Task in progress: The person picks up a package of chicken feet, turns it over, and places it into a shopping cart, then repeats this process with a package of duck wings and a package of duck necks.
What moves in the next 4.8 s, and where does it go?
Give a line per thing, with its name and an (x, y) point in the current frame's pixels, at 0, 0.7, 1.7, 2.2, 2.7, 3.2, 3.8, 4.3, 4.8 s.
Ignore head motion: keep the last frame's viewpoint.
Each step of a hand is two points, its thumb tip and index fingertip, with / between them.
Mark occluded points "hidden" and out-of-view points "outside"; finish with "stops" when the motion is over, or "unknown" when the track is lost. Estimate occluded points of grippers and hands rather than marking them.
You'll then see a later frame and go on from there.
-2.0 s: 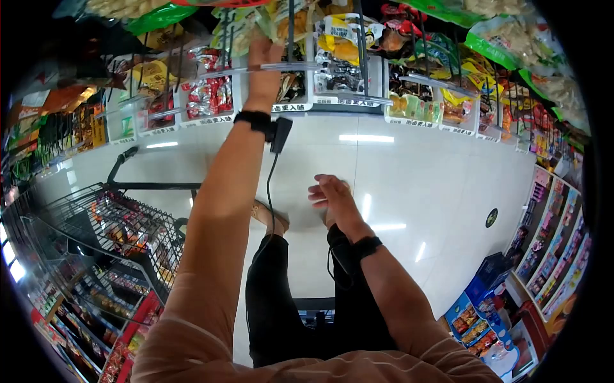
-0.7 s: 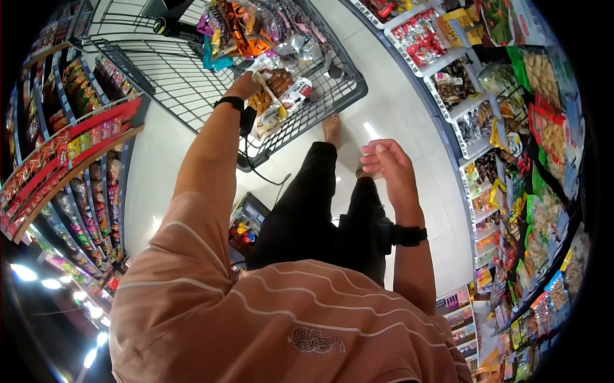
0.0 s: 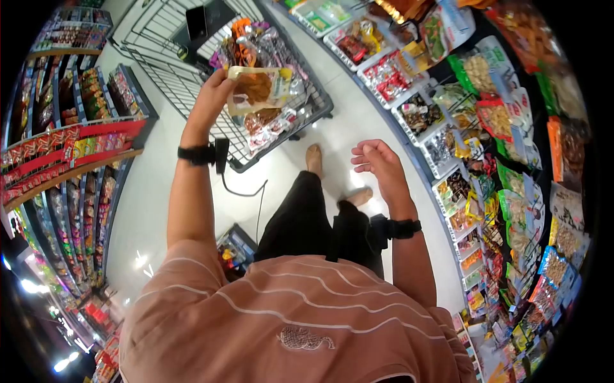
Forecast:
yellow-and-white chicken feet package: (257, 89) (478, 179) (476, 199) (467, 187) (454, 191) (426, 172) (446, 145) (449, 140) (454, 129)
left hand: (235, 78)/(241, 76) (437, 171)/(444, 158) (483, 178)/(481, 178) (462, 170)/(464, 170) (463, 173)/(460, 175) (428, 159)/(424, 157) (445, 137)/(444, 138) (449, 131)/(447, 133) (407, 149)/(403, 146)
right hand: (368, 148)/(359, 146) (508, 186)/(493, 168) (496, 205)/(488, 194) (490, 214)/(482, 197) (477, 212)/(472, 194) (433, 178)/(430, 179) (452, 153)/(449, 149) (453, 145)/(450, 147) (459, 134)/(456, 134)

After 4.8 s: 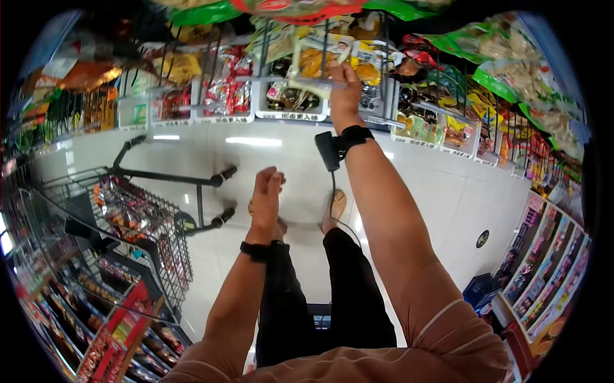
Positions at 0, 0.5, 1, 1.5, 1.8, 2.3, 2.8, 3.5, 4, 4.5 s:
clear-and-white package of brown duck wings: (163, 255) (163, 255) (160, 251) (171, 244) (151, 258) (94, 320) outside outside outside outside
left hand: (277, 175)/(276, 170) (126, 270)/(128, 259) (161, 252)/(165, 257) (191, 251)/(191, 252) (168, 264)/(168, 268) (105, 317)/(107, 313) outside outside outside outside
right hand: (331, 64)/(332, 65) (280, 238)/(282, 238) (190, 265)/(197, 263) (172, 273)/(178, 272) (168, 281)/(176, 279) (155, 332)/(142, 313) outside outside outside outside

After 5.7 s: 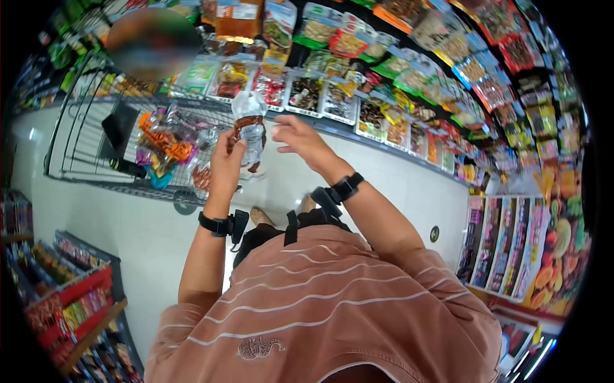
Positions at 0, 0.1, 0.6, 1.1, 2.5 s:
clear-and-white package of brown duck wings: (249, 137) (258, 132) (291, 122) (286, 127) (252, 130)
gray wire shopping cart: (149, 142) (149, 142) (149, 142) (137, 144) (120, 144)
left hand: (243, 142)/(240, 134) (256, 142)/(249, 128) (292, 150)/(284, 129) (250, 160)/(238, 146) (201, 169)/(196, 171)
right hand: (275, 130)/(276, 122) (267, 130)/(268, 122) (300, 121)/(296, 119) (304, 120)/(300, 113) (265, 119)/(262, 117)

